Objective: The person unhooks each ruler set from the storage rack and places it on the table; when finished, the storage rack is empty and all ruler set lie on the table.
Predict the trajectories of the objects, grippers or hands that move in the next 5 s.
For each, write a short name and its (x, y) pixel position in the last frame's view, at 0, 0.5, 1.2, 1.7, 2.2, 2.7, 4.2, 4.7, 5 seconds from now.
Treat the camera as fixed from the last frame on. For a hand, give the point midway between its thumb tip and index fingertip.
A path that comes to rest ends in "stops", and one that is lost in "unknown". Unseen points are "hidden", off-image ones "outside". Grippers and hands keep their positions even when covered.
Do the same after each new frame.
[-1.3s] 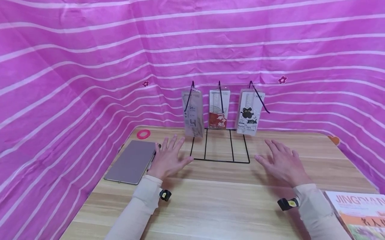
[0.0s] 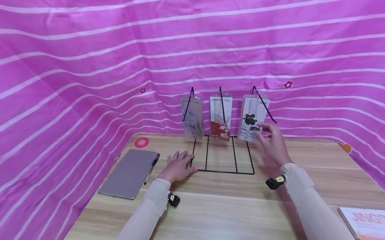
white ruler set with black cat print: (252, 119) (254, 126) (278, 164) (309, 165) (301, 163) (299, 164) (293, 168) stops
pink ruler set: hidden hidden (251, 116) (251, 116) (251, 116) (251, 116) (266, 144) (293, 170) (293, 167)
right hand: (256, 130) (260, 131) (290, 167) (314, 161) (304, 160) (299, 154) (275, 145) (302, 170) (297, 162)

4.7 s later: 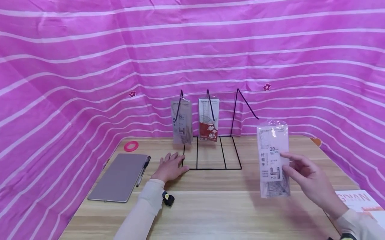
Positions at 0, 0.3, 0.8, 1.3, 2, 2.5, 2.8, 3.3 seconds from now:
pink ruler set: (274, 161) (273, 159) (255, 154) (252, 155) (252, 149) stops
red and white ruler set: (209, 119) (209, 119) (209, 119) (209, 119) (208, 119) (206, 120) (209, 127) (219, 151)
right hand: (280, 160) (277, 155) (256, 152) (246, 146) (213, 130) (210, 126) (215, 131) (227, 152)

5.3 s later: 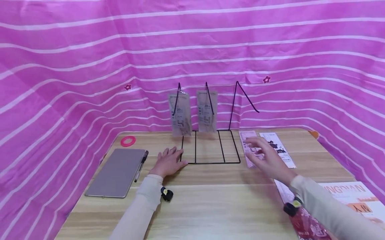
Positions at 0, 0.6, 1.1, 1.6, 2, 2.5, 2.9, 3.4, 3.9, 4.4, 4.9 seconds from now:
translucent gray ruler set: (207, 112) (207, 111) (209, 117) (217, 134) (223, 147) (261, 196) (267, 204) (262, 201) stops
right hand: (245, 148) (214, 123) (213, 119) (221, 135) (230, 148) (258, 186) (265, 198) (252, 174) (229, 155) stops

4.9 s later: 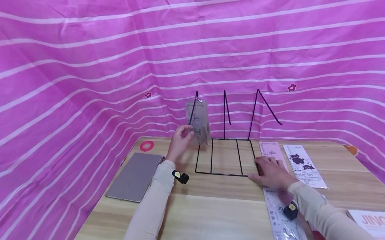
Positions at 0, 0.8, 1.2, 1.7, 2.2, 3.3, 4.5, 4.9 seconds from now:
translucent gray ruler set: (198, 122) (197, 133) (192, 149) (196, 169) (214, 211) (224, 216) stops
translucent gray ruler set: hidden hidden (203, 120) (203, 120) (203, 120) (203, 120) (203, 131) (199, 147)
left hand: (191, 130) (190, 133) (185, 148) (189, 166) (208, 200) (205, 173) (194, 131) (187, 142)

